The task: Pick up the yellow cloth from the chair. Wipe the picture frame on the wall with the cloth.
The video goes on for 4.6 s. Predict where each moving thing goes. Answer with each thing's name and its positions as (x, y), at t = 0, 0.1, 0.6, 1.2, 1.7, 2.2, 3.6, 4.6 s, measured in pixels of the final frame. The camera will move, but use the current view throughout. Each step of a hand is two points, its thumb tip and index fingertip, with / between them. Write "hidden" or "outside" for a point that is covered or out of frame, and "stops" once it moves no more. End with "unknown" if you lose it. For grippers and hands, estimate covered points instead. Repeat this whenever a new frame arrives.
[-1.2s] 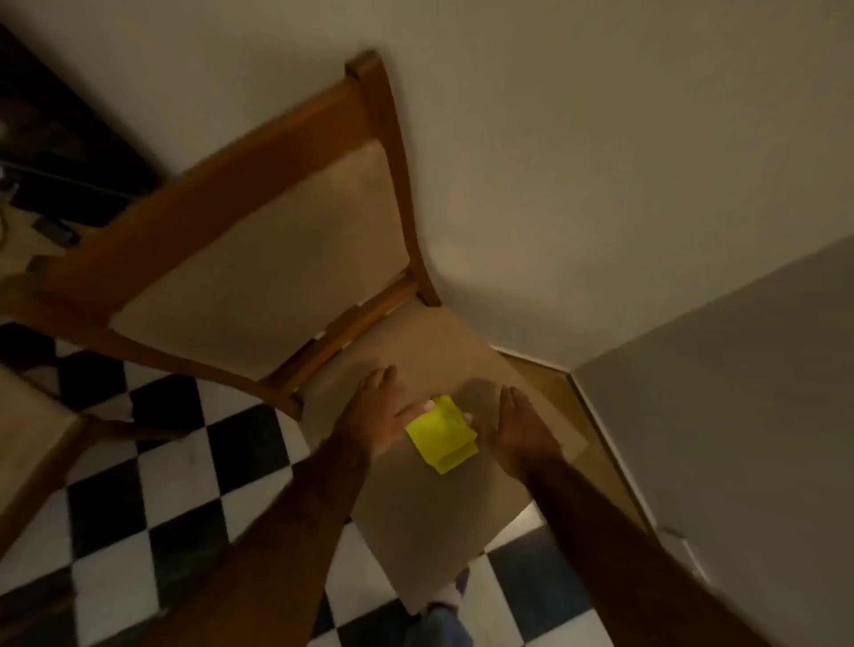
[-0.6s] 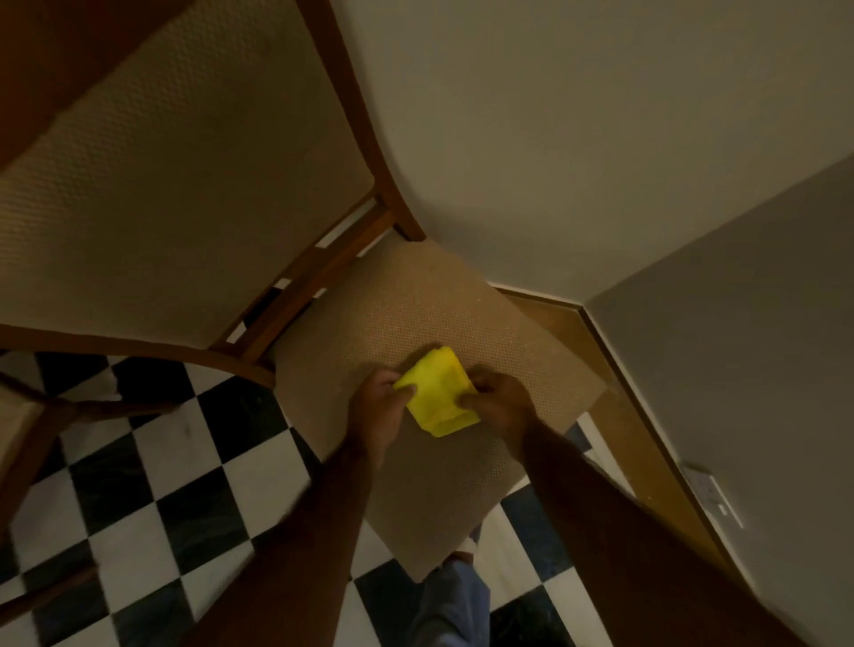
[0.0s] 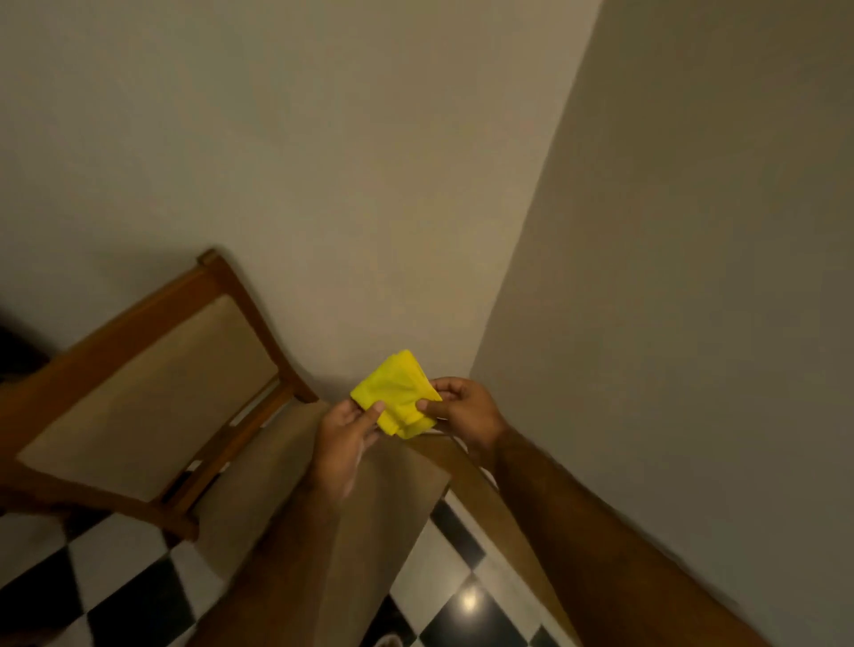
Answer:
folded yellow cloth: (398, 394) (420, 377) outside hidden hidden hidden hidden hidden
left hand: (384, 409)/(389, 394) (405, 384)/(411, 369) outside unknown
right hand: (419, 414)/(420, 398) (445, 391)/(448, 374) outside unknown

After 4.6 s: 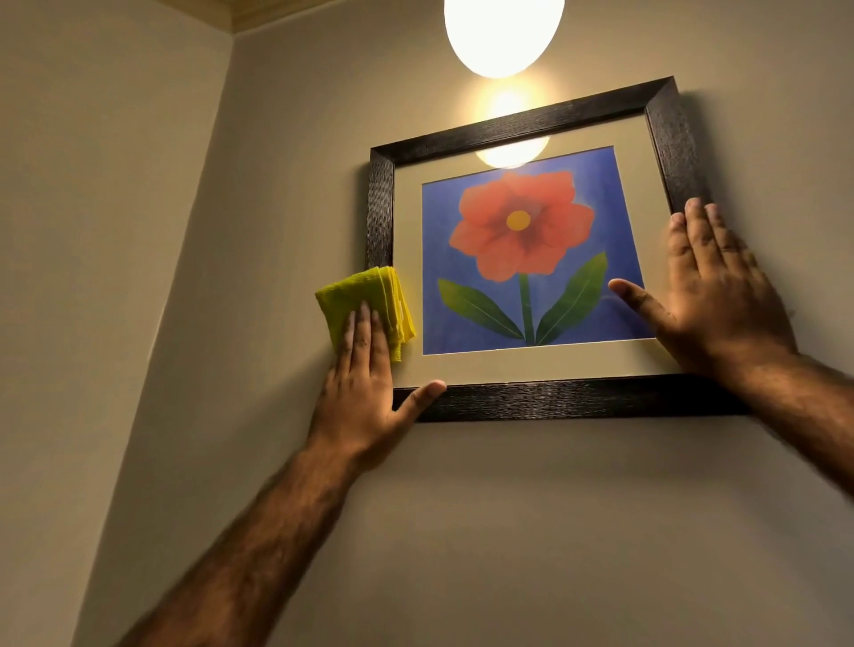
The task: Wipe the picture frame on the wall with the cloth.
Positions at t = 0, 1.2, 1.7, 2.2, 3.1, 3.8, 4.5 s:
folded yellow cloth: (366, 308) (364, 329) (368, 202) (360, 302) (364, 229) (369, 324) (333, 338)
left hand: (434, 384)/(370, 315) (431, 401)/(372, 333) (422, 237)/(369, 205) (421, 377)/(368, 306) (422, 282)/(369, 237) (353, 315)/(359, 302) (311, 334)/(299, 323)
right hand: (621, 280)/(691, 213) (622, 280)/(690, 213) (620, 280)/(690, 212) (620, 280)/(690, 212) (620, 281)/(692, 211) (620, 282)/(690, 213) (522, 320)/(544, 255)

